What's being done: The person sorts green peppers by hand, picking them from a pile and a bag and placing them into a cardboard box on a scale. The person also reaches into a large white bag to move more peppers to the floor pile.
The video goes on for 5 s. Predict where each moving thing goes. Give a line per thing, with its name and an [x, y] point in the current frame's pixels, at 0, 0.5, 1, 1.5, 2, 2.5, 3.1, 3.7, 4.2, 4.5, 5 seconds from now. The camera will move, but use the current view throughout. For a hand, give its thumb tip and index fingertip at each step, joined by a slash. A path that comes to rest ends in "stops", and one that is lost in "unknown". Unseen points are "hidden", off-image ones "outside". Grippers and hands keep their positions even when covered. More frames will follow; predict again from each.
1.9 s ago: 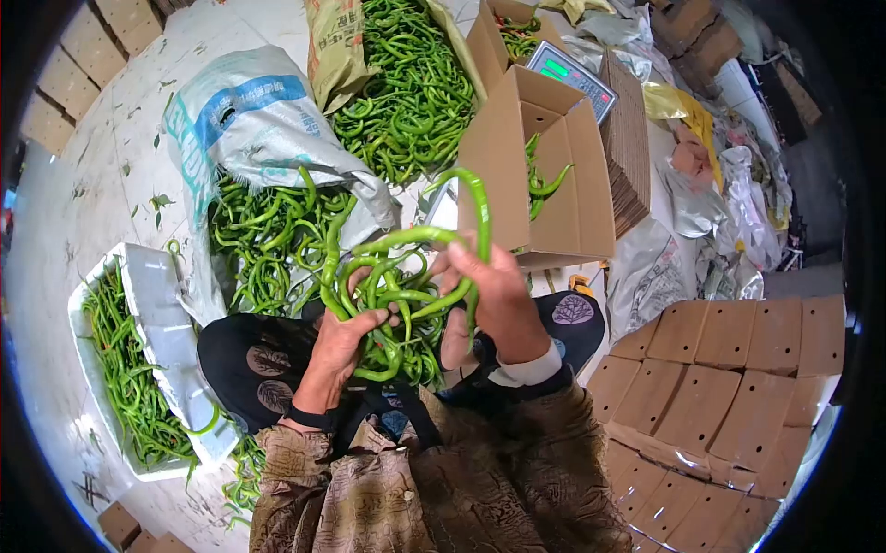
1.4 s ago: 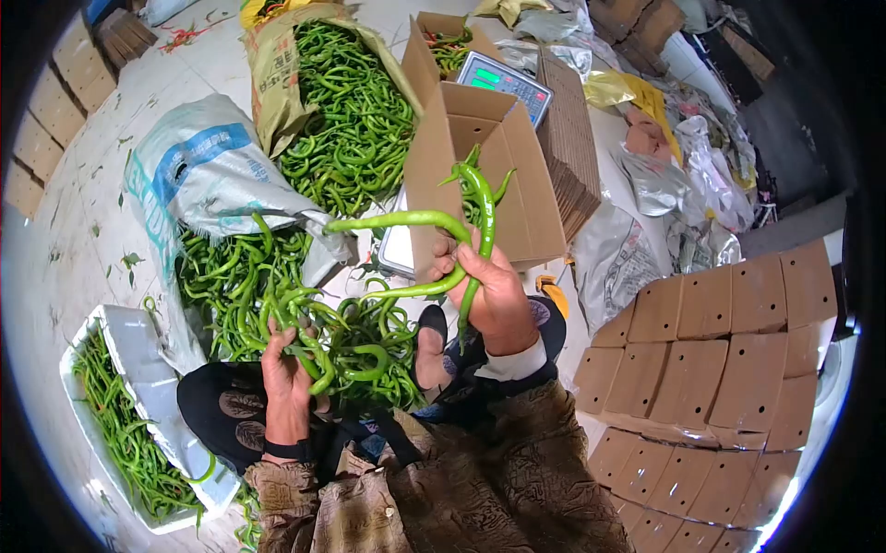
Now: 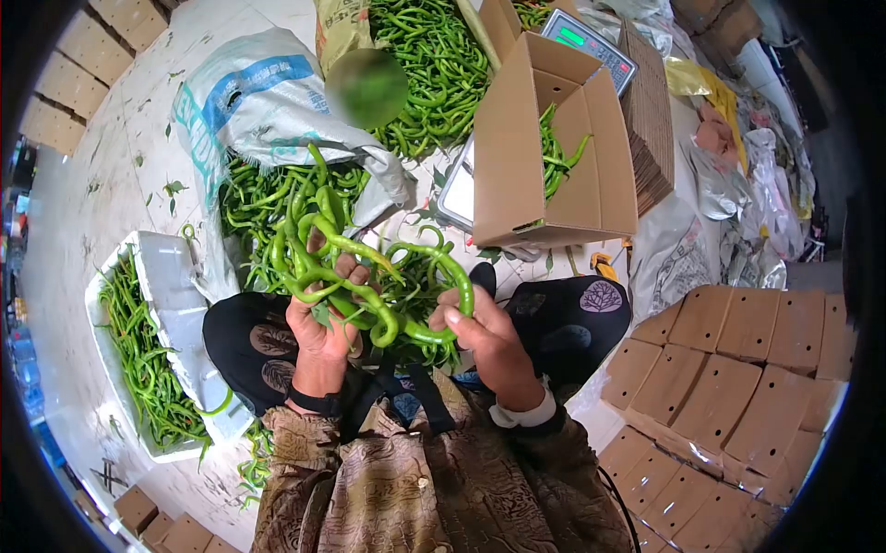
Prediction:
bunch of green peppers: [318, 263] [328, 254] [307, 253] [317, 248] [336, 244] [351, 238] [335, 243] [323, 240] [329, 235] [345, 235] [342, 235]
few curved green peppers: [440, 290] [405, 298] [429, 277] [479, 258] [542, 248] [630, 172] hidden hidden hidden hidden hidden
long curved green peppers: hidden hidden hidden hidden hidden hidden [413, 298] [456, 308] [524, 284] [518, 271] [493, 273]
left hand: [315, 294]/[322, 233] [348, 288]/[349, 238] [335, 269]/[326, 237] [322, 259]/[318, 243] [342, 262]/[339, 244] [349, 278]/[356, 242] [327, 286]/[342, 250] [341, 273]/[342, 231] [365, 264]/[348, 229] [367, 262]/[356, 234] [365, 263]/[357, 236]
right hand: [452, 314]/[442, 301] [393, 342]/[399, 303] [444, 304]/[454, 291] [501, 272]/[468, 258] [559, 254]/[521, 240] [665, 163]/[639, 152] [417, 313]/[403, 300] [469, 299]/[450, 296] [530, 289]/[522, 279] [511, 302]/[510, 285] [491, 316]/[504, 288]

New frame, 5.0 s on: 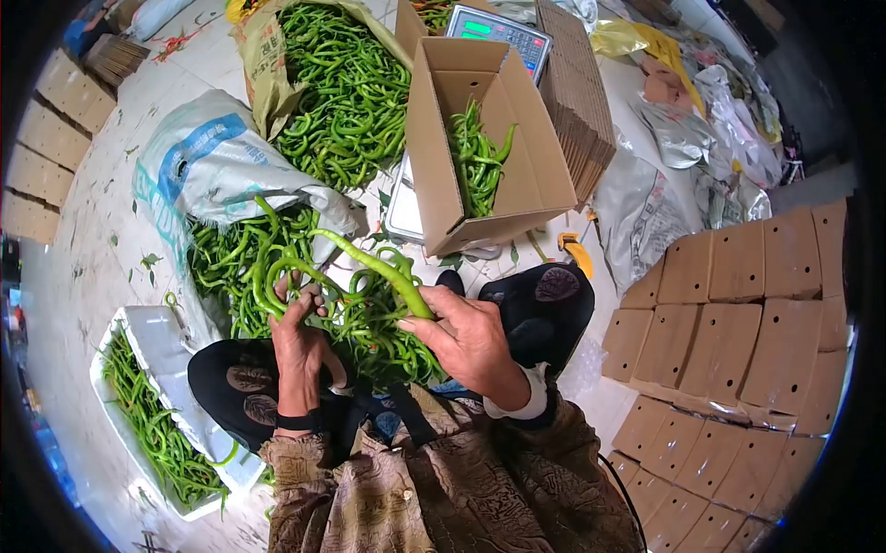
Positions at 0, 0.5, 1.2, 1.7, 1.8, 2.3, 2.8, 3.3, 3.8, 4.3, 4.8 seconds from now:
bunch of green peppers: [281, 276] [285, 280] [387, 291] [369, 306] [374, 304] [426, 298] [429, 309] [425, 329] [410, 361] [365, 384] [398, 370]
long green pepper: hidden hidden hidden hidden hidden [375, 268] [368, 281] [358, 322] [340, 323] [315, 349] [328, 363]
left hand: [304, 297]/[297, 274] [321, 310]/[311, 286] [298, 329]/[303, 320] [353, 374]/[371, 380] [367, 382]/[379, 388] [303, 358]/[307, 345] [384, 367]/[386, 347] [345, 358]/[338, 319] [327, 336]/[325, 319] [272, 315]/[282, 290] [306, 332]/[328, 303]
right hand: [405, 324]/[413, 295] [378, 365]/[383, 329] [396, 279]/[375, 273] [376, 316]/[360, 292] [377, 313]/[363, 289] [440, 282]/[407, 266] [441, 299]/[404, 280] [435, 341]/[397, 325] [417, 366]/[381, 358] [381, 393]/[358, 373] [414, 359]/[401, 347]

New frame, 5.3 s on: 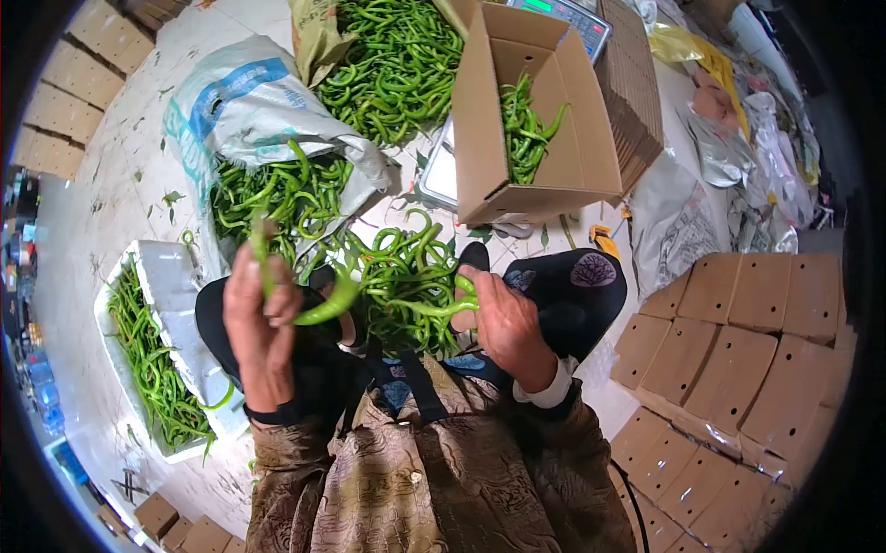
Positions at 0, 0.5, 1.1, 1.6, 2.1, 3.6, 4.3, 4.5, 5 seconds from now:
bunch of green peppers: [450, 299] [482, 280] [628, 95] hidden hidden hidden hidden hidden hidden
bunch of green peppers: hidden hidden hidden hidden hidden [279, 197] [227, 169] [198, 169] [172, 175]
left hand: [249, 263]/[268, 225] [385, 308]/[389, 286] [190, 293]/[198, 266] [249, 282]/[250, 276] [306, 172]/[296, 165] [278, 208]/[276, 194] [205, 190]/[206, 172] [188, 183]/[193, 167] [159, 179]/[162, 163]
right hand: [480, 307]/[475, 270] [507, 277]/[468, 258] [635, 125]/[633, 97] [430, 232]/[426, 213] [326, 184]/[326, 189] [334, 137]/[333, 127] [319, 188]/[316, 180] [313, 206]/[314, 197] [323, 238]/[324, 225]

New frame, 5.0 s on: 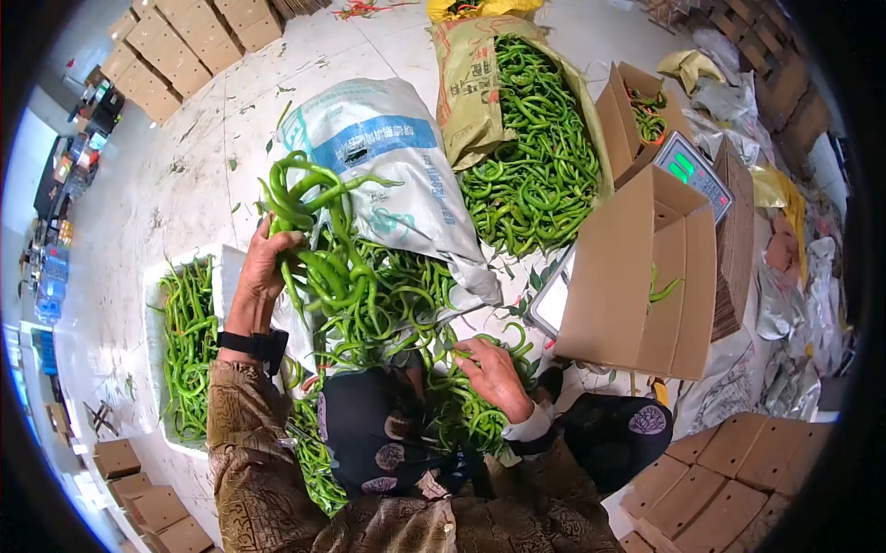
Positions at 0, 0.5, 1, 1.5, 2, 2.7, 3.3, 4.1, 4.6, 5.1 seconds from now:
bunch of green peppers: [312, 235] [282, 217] [288, 248] [444, 347] [486, 366] [410, 342] [434, 361] [483, 395] [467, 376] [496, 415]
few long green peppers: hidden [332, 266] [354, 322] [489, 415] [514, 426] [539, 386] [569, 384] [543, 408] [629, 405] [670, 347]
left hand: [296, 236]/[300, 213] [260, 225]/[273, 196] [265, 277]/[278, 206] [453, 390]/[441, 337] [497, 399]/[496, 369] [417, 329]/[413, 304] [434, 351]/[439, 318] [511, 399]/[509, 385] [464, 369]/[463, 354] [515, 435]/[519, 399]
right hand: [459, 361]/[461, 347] [475, 375]/[472, 363] [471, 390]/[460, 373] [489, 429]/[517, 379] [536, 431]/[532, 417] [572, 397]/[581, 376] [581, 395]/[566, 366] [557, 412]/[544, 397] [634, 427]/[619, 417] [713, 355]/[718, 342]

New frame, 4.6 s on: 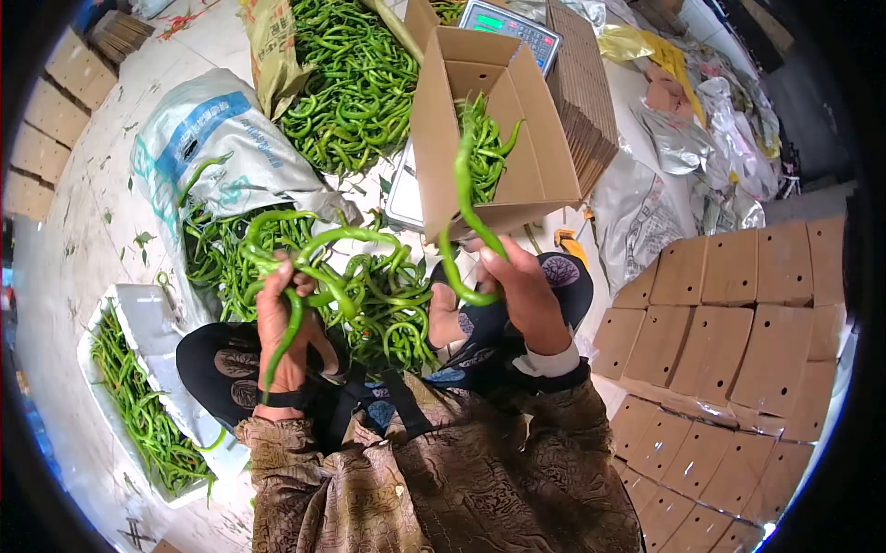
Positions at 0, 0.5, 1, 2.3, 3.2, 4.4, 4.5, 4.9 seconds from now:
bunch of green peppers: [293, 274] [328, 298] [345, 314] [381, 318] [487, 189] hidden hidden hidden
few long green peppers: [471, 235] [514, 172] hidden hidden hidden hidden hidden hidden
left hand: [284, 266]/[284, 255] [351, 310]/[352, 276] [361, 301]/[351, 269] [316, 294]/[322, 274] [241, 298]/[247, 263] [240, 270]/[237, 253] [252, 258]/[250, 235] [263, 247]/[270, 234]
right hand: [488, 256]/[469, 254] [567, 160]/[573, 150] [353, 342]/[355, 287] [403, 301]/[380, 275] [520, 177]/[499, 160] [363, 312]/[362, 298] stops

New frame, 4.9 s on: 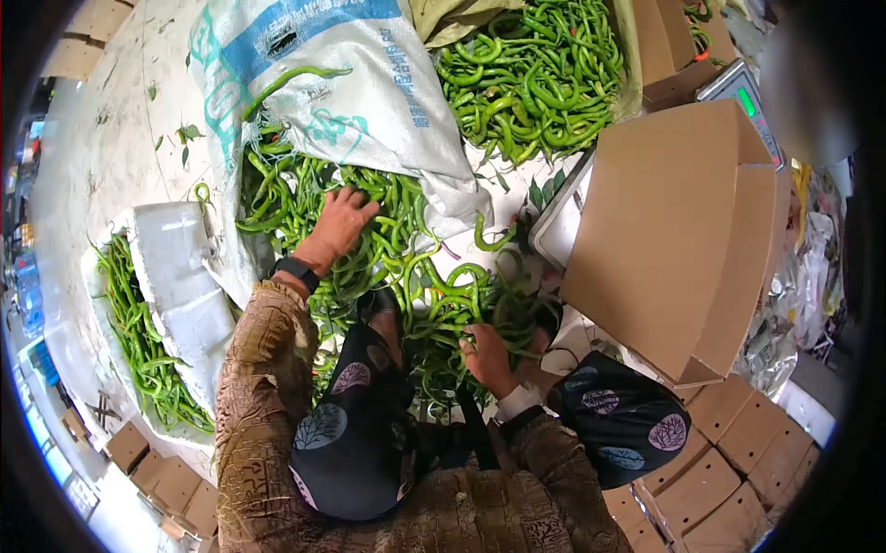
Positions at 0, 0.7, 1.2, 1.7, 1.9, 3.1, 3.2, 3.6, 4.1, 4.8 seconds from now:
bunch of green peppers: [353, 207] [211, 312] outside outside outside [463, 520] [459, 518] [451, 504] [461, 512] [476, 508]
curved light green pepper: hidden hidden outside [635, 441] hidden hidden hidden hidden hidden hidden
few curved green peppers: hidden hidden hidden hidden hidden [543, 488] [535, 479] [548, 462] [547, 448] [568, 467]
left hand: [357, 219]/[373, 207] [161, 260]/[191, 231] outside outside/[499, 511] [437, 552]/[479, 509] [495, 537]/[525, 459] [496, 533]/[525, 463] [519, 486]/[525, 429] [519, 494]/[525, 473] [529, 493]/[526, 464]
right hand: [463, 343]/[468, 329] [455, 362]/[457, 344] [535, 537]/[505, 504] [607, 487]/[597, 476] [532, 504]/[539, 468] [564, 479]/[553, 451] [559, 479]/[539, 453] [554, 461]/[509, 452] [549, 444]/[524, 434] [586, 474]/[581, 435]

